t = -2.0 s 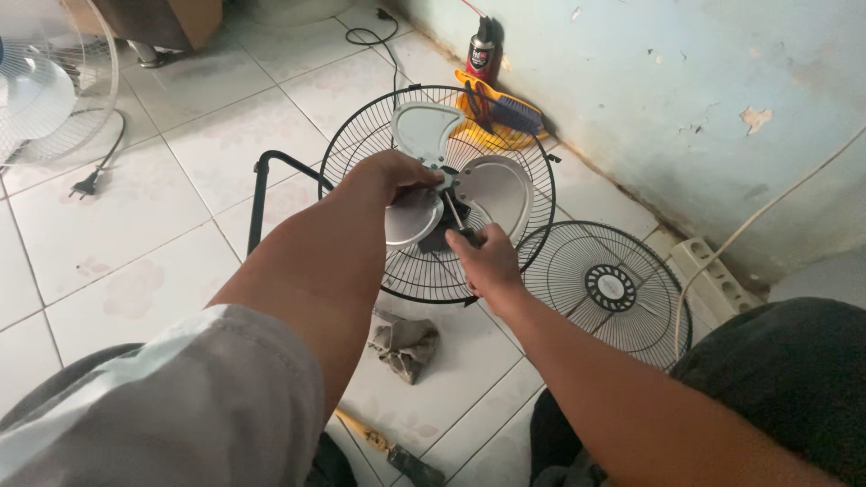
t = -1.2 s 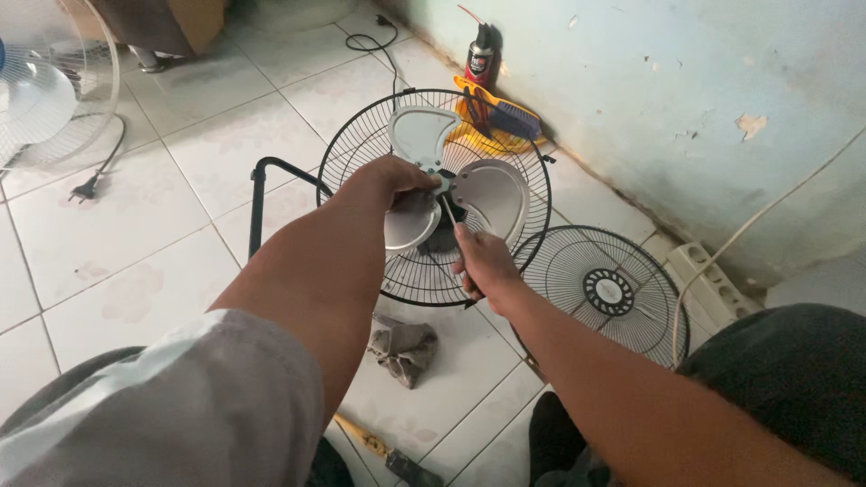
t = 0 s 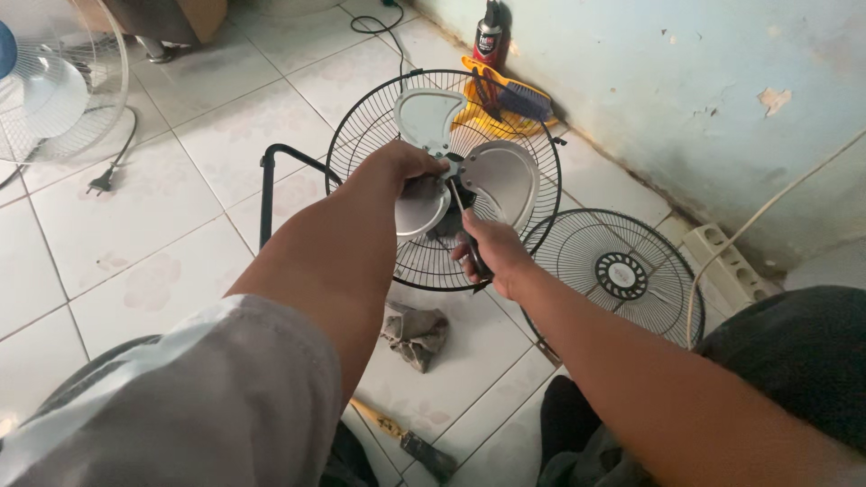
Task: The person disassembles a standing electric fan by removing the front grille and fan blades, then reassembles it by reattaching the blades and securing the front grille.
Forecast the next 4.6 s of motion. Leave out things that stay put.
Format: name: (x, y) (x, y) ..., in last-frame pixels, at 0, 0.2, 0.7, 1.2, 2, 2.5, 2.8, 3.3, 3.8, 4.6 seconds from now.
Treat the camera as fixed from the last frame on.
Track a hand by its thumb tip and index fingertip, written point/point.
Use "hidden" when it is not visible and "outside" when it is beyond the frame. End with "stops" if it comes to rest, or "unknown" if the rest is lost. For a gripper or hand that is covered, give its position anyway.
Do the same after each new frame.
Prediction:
black-handled screwdriver: (467, 230) (472, 217) (468, 219) (468, 221) (470, 212) (463, 213) (464, 218) (459, 211) (451, 212) (449, 207)
black fan with silver blades: (445, 179) (443, 177) (445, 176) (441, 176) (434, 174) (429, 179) (430, 182) (428, 176) stops
left hand: (447, 164)/(437, 172) (445, 161)/(437, 169) (444, 166)/(434, 172) (437, 166)/(429, 170) (425, 271)/(419, 262) (419, 268)/(399, 260) (414, 245)/(402, 262) (411, 266)/(416, 263) (405, 269)/(413, 267) (409, 270)/(410, 267)
right hand: (465, 212)/(465, 238) (457, 213)/(474, 230) (459, 213)/(470, 233) (452, 222)/(463, 237) (454, 216)/(480, 216) (454, 210)/(465, 233) (449, 216)/(463, 233) (447, 206)/(462, 224) (441, 207)/(456, 222) (441, 209)/(445, 222)

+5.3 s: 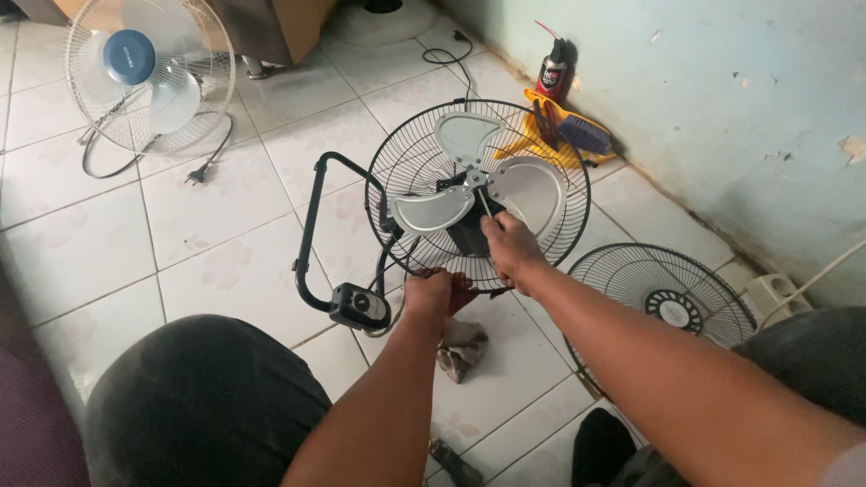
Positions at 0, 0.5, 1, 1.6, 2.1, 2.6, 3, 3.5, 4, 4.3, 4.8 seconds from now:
black-handled screwdriver: (492, 221) (517, 234) (520, 376) (473, 368) stops
black front fan grille: (668, 314) (668, 314) (668, 314) (666, 317) (648, 306) (613, 287) (614, 280) (601, 283) (596, 276) (581, 251) (573, 236)
black fan with silver blades: (472, 192) (480, 196) (480, 214) (472, 212) (473, 210) (483, 198) (507, 199) (509, 196) (512, 200) (456, 223) (456, 223)
left hand: (451, 274)/(451, 273) (457, 271)/(463, 274) (457, 274)/(466, 273) (449, 289)/(456, 286) (445, 287)/(441, 284) (450, 288)/(442, 284) (485, 305)/(470, 301) (482, 313)/(469, 310) (513, 313)/(500, 312) (525, 304)/(501, 311) (565, 311)/(528, 312)
right hand: (484, 217)/(484, 232) (506, 242)/(520, 243) (507, 362)/(519, 364) (563, 335)/(591, 325) (555, 333)/(570, 335) (549, 325)/(561, 313) (645, 319)/(665, 321) (656, 294)/(688, 317) (677, 291)/(654, 303) (669, 287)/(659, 322) (563, 227)/(586, 199)

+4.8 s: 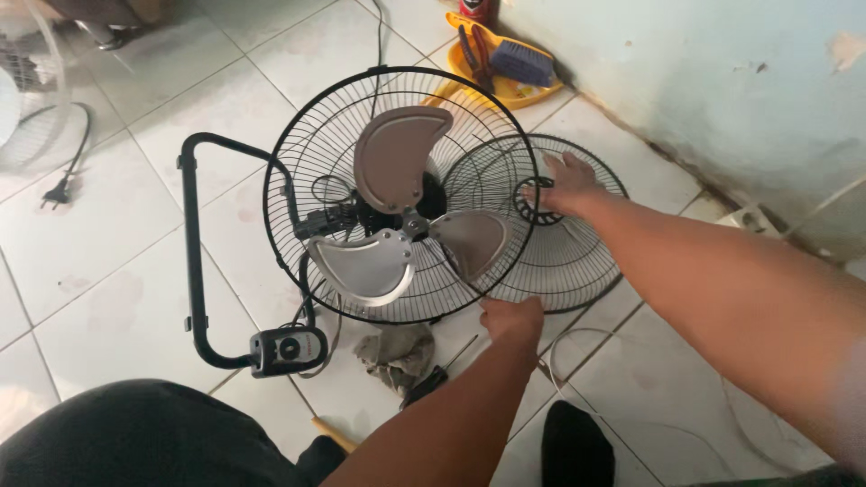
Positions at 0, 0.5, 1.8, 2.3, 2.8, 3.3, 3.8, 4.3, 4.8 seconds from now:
black front fan grille: (536, 210) (587, 261) (639, 268) (467, 274) (409, 270) (405, 258) (402, 258) (409, 248) (404, 259)
black fan with silver blades: (402, 211) (402, 211) (402, 211) (402, 211) (402, 211) (402, 211) (385, 225) stops
left hand: (534, 303)/(492, 305) (519, 297)/(489, 305) (476, 290)/(479, 308) (275, 244)/(286, 260) (232, 216)/(254, 241) (255, 207)/(255, 235) (235, 222)/(251, 227) (250, 261)/(253, 259) (269, 281)/(279, 268)
right hand: (524, 195)/(548, 154) (585, 218)/(629, 199) (673, 100)/(744, 123) (591, 88)/(582, 148) (518, 145)/(514, 154) (509, 145)/(512, 153) (509, 143)/(507, 161) (498, 149)/(512, 164) (501, 148)/(513, 162)

